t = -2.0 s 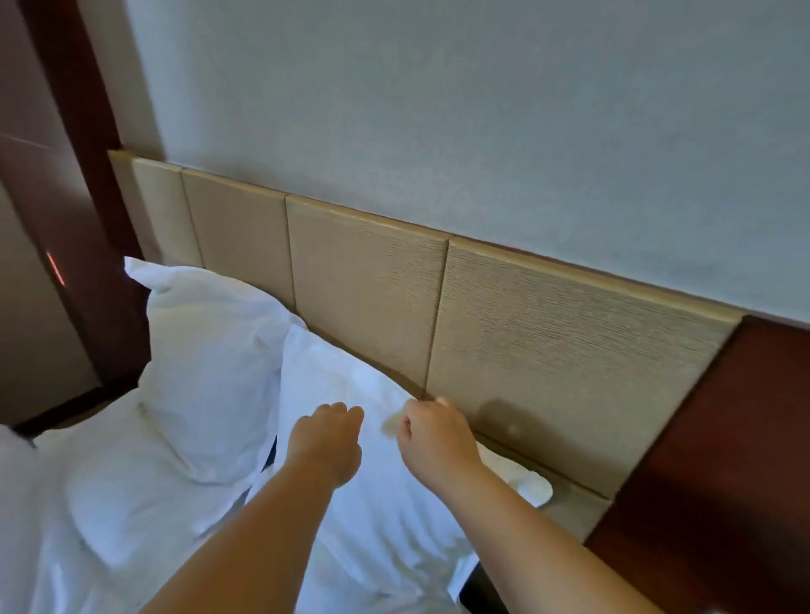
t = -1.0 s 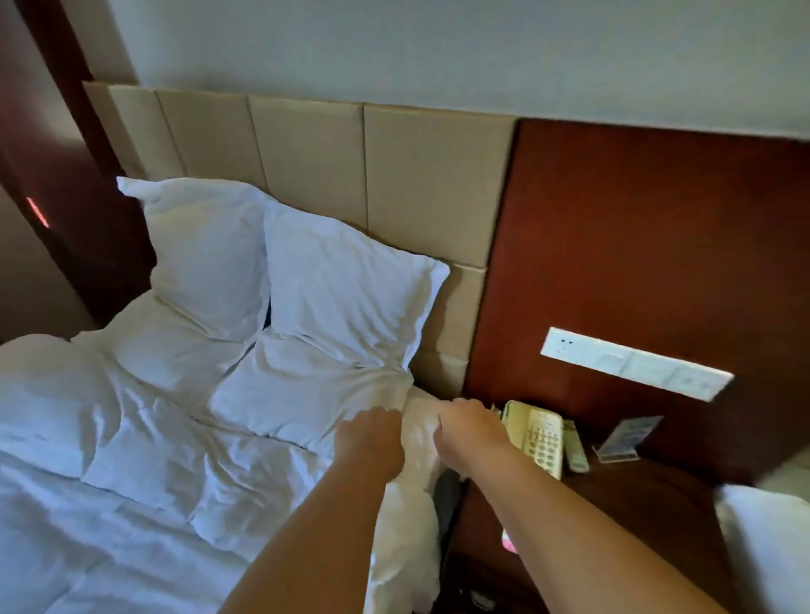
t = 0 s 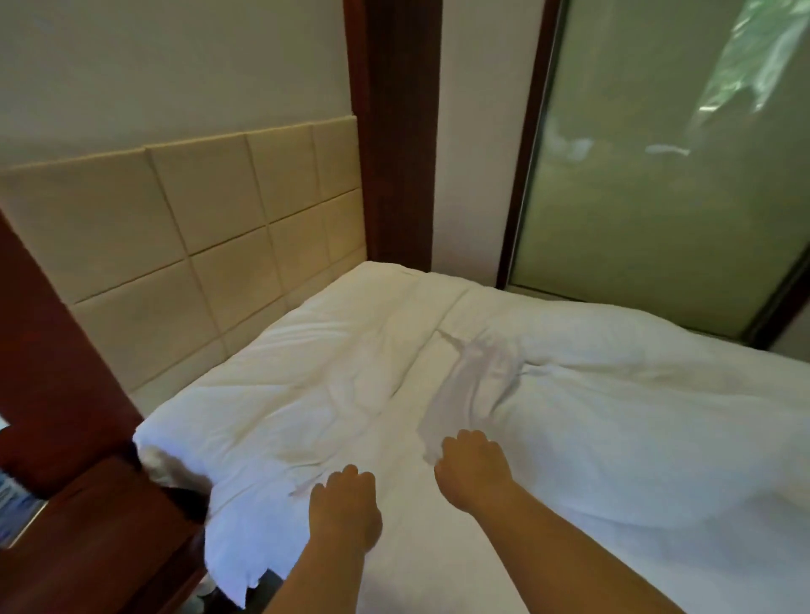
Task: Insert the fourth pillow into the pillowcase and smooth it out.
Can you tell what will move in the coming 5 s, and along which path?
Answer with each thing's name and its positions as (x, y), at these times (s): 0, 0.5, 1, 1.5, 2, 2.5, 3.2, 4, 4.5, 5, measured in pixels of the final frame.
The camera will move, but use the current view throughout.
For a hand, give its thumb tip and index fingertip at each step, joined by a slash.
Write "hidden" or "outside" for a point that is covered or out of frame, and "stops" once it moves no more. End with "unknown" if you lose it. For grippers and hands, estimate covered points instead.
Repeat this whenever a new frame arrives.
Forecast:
white pillow: (633, 443) (633, 443) (667, 468) (630, 493) (459, 490) (505, 421) (475, 430) (397, 307) (348, 221) (368, 241)
left hand: (361, 497)/(364, 484) (501, 395)/(480, 357) (511, 409)/(504, 402) (494, 494)/(494, 482) (498, 345)/(502, 284) (482, 327)/(473, 324) (460, 322)/(433, 316) (331, 201)/(330, 207) (279, 104)/(283, 123) (339, 163)/(339, 177)
right hand: (443, 451)/(448, 447) (555, 395)/(574, 359) (555, 438)/(562, 415) (496, 529)/(517, 455) (507, 323)/(494, 329) (575, 301)/(599, 251) (468, 322)/(487, 320) (346, 187)/(374, 196) (292, 107)/(316, 108) (348, 163)/(361, 159)

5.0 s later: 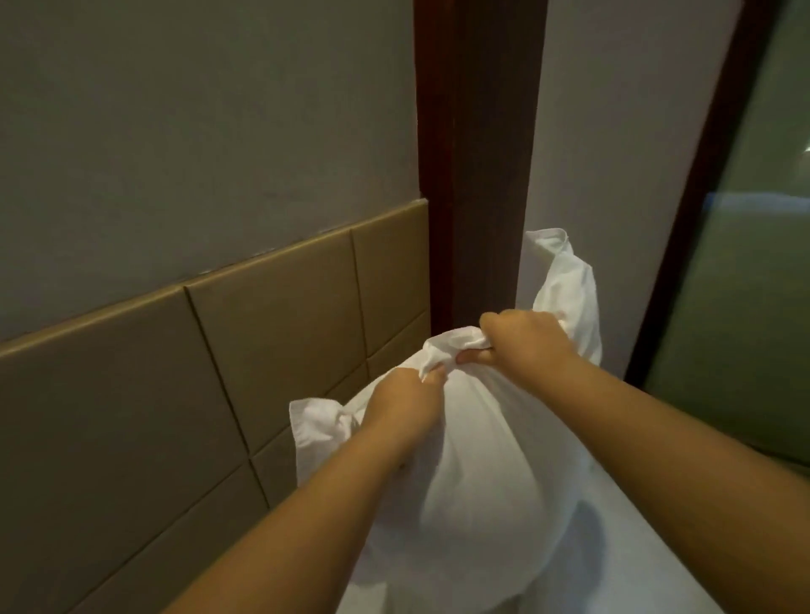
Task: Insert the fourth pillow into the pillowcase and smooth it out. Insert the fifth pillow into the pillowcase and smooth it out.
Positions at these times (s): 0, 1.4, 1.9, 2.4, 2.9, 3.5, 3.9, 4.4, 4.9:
white pillow: (475, 468) (398, 440) (411, 434) stops
left hand: (438, 360)/(431, 384) (324, 342)/(318, 345) (288, 433)/(294, 406) outside unknown
right hand: (456, 348)/(486, 330) (398, 361)/(398, 353) (433, 432)/(428, 413) unknown

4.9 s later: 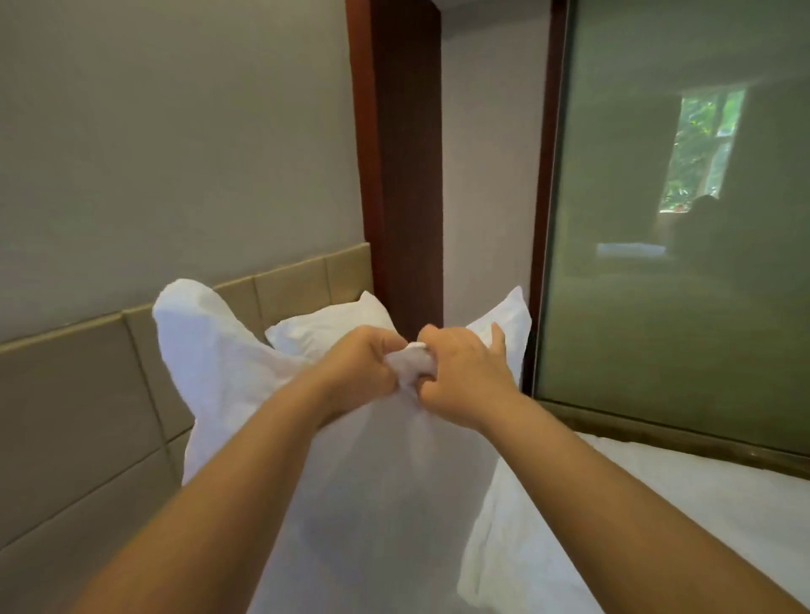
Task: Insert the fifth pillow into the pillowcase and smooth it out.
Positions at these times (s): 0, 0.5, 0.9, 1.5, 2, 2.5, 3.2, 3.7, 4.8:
white pillow: (361, 487) (288, 563) (313, 562) (272, 491) (233, 479) (208, 482) (204, 495) (186, 468) (221, 496)
left hand: (400, 385)/(405, 385) (252, 474)/(239, 451) (276, 482)/(258, 469) (226, 392)/(211, 412) (183, 397)/(178, 413) (178, 384)/(155, 399) (65, 439)/(73, 418) (56, 433)/(64, 424) outside
right hand: (419, 375)/(422, 359) (297, 473)/(304, 447) (321, 467)/(341, 435) (287, 376)/(289, 379) (252, 367)/(246, 365) (218, 372)/(212, 351) (126, 408)/(109, 388) (115, 386)/(116, 388) outside

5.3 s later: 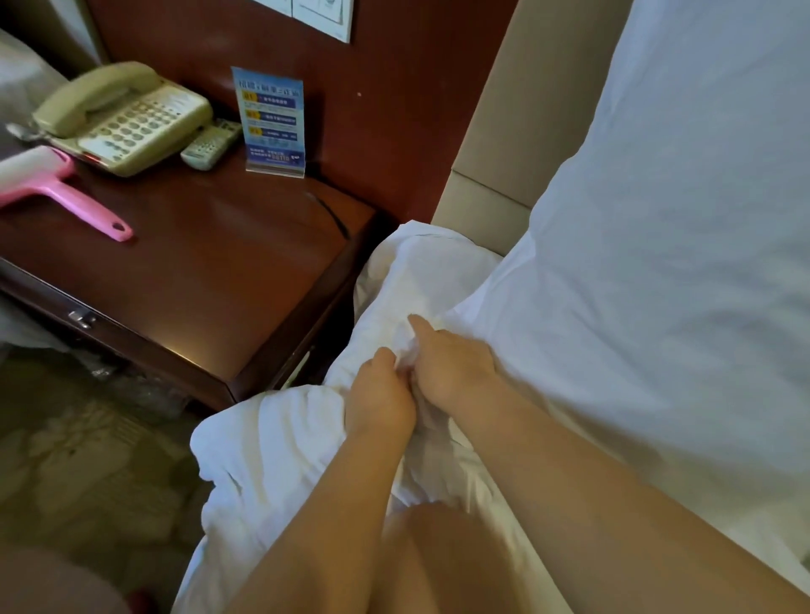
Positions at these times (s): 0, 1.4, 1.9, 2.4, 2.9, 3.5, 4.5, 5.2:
white pillow: (683, 253) (688, 260) (614, 277) (634, 289) (647, 301) (681, 293) stops
left hand: (397, 363)/(397, 378) (772, 599)/(766, 577) (791, 611)/(769, 553) (787, 596)/(787, 518) outside/(796, 580) outside outside outside
right hand: (416, 351)/(414, 328) (809, 583)/(804, 578) (763, 510)/(749, 516) outside outside outside outside outside

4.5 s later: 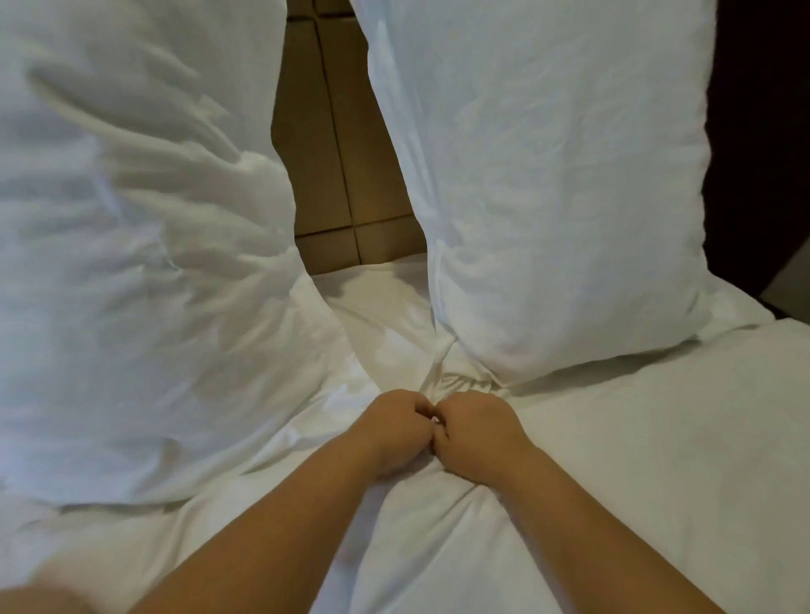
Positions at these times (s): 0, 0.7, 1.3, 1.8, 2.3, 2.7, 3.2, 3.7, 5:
white pillow: (557, 177) (495, 273) (486, 297) (488, 278) (564, 182) (566, 193) (570, 199) (581, 214) (585, 217)
left hand: (418, 438)/(440, 436) (427, 327)/(425, 342) (433, 315)/(442, 320) (390, 292)/(396, 286) (418, 368)/(428, 353) (478, 455)/(484, 447) (522, 355)/(511, 300) (529, 379)/(524, 386) (739, 373)/(755, 363)
right hand: (436, 416)/(439, 419) (438, 341)/(452, 332) unknown

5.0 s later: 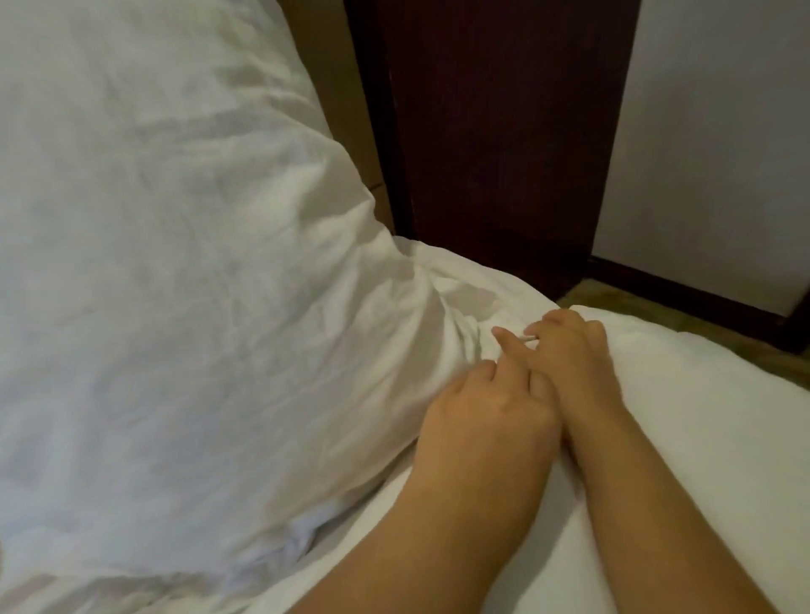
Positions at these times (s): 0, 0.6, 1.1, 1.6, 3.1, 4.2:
white pillow: (190, 291) (219, 223) (111, 186) (159, 129) stops
left hand: (501, 450)/(516, 423) (464, 299)/(461, 276) (531, 318)/(544, 281) unknown
right hand: (502, 332)/(532, 324) (535, 319)/(529, 333) (515, 318)/(528, 308) outside unknown

